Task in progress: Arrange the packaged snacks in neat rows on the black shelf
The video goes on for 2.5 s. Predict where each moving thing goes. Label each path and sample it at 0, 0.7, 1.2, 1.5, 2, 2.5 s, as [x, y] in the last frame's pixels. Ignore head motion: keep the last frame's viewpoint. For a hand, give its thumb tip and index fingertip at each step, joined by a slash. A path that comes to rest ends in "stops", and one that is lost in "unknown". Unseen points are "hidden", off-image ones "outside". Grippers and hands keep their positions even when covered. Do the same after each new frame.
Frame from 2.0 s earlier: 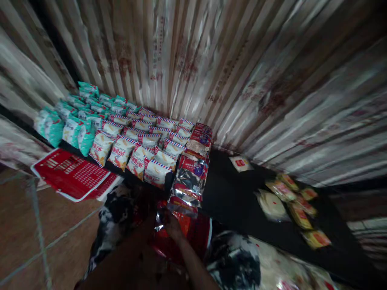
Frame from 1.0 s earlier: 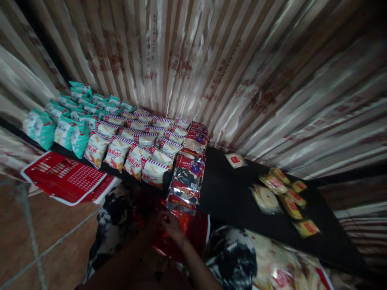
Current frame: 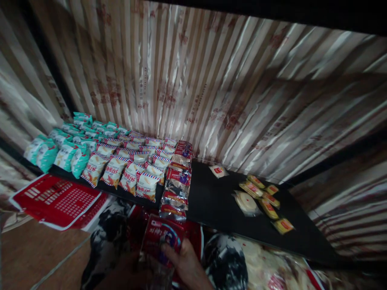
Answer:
red and silver foil snack packet: [160, 248] [186, 182] [184, 170] [182, 168] stops
left hand: [154, 266]/[158, 255] [177, 192]/[180, 185] [179, 184]/[182, 176] [178, 182]/[181, 176] stops
right hand: [162, 245]/[158, 239] [192, 169]/[193, 170] [190, 162]/[195, 154] [188, 162]/[191, 151] [181, 162]/[182, 157] [175, 161]/[176, 156]

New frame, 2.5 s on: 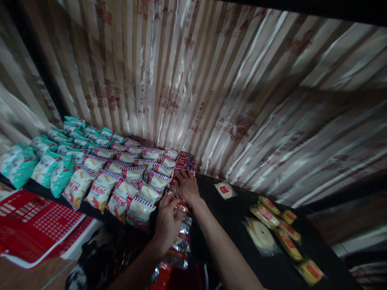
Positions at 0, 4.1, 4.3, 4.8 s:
red and silver foil snack packet: [181, 189] [183, 238] stops
red and silver foil snack packet: hidden [134, 289] [161, 276] [181, 219]
right hand: [175, 180]/[176, 173] outside outside [196, 214]/[196, 209]

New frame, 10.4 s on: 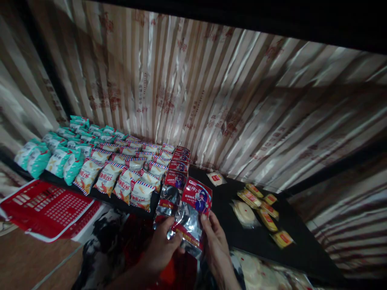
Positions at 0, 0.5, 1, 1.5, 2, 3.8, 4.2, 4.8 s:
red and silver foil snack packet: [192, 213] [192, 170] [185, 155] [182, 153] [182, 151] [180, 155] stops
red and silver foil snack packet: hidden hidden hidden hidden hidden [145, 248] [157, 261] [193, 269]
left hand: [185, 233]/[183, 221] [186, 191]/[190, 178] [186, 170]/[187, 161] [183, 165]/[184, 160] [182, 161]/[183, 159] [139, 247]/[144, 239] unknown
right hand: [203, 216]/[202, 205] [197, 173]/[202, 168] unknown

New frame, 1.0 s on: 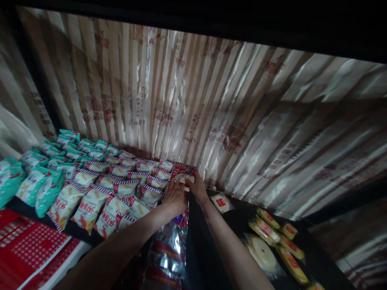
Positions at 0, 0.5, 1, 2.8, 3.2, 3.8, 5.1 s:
red and silver foil snack packet: [184, 179] [180, 174] [180, 172] [178, 176] [178, 176] [178, 176] hidden
red and silver foil snack packet: hidden hidden hidden outside outside outside [182, 180]
left hand: [185, 198]/[187, 185] [182, 190]/[183, 182] [180, 185]/[181, 181] outside unknown

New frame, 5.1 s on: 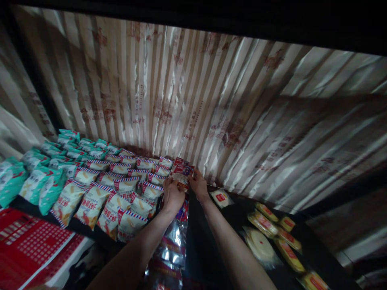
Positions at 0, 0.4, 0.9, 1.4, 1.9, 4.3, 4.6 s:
left hand: [177, 188]/[179, 182] [177, 189]/[180, 185] [178, 190]/[181, 185] [179, 192]/[183, 192] [174, 216]/[182, 212] unknown
right hand: [190, 176]/[191, 171] [185, 177]/[186, 176] [176, 172]/[176, 168] [173, 173]/[173, 169] [201, 186]/[200, 181] [155, 287]/[158, 289] outside

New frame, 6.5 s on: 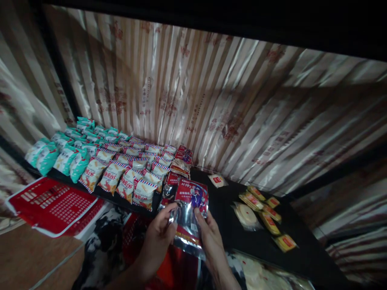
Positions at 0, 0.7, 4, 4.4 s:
red and silver foil snack packet: [189, 214] [183, 171] [179, 172] [179, 172]
orange snack packet: [181, 266] [181, 266] [150, 234] [153, 242]
left hand: [177, 222]/[175, 206] [175, 178]/[179, 172] [150, 244]/[154, 228] [150, 270]/[157, 263]
right hand: [196, 209]/[194, 204] [190, 163]/[195, 157] [159, 247]/[154, 242] [164, 255]/[155, 248]

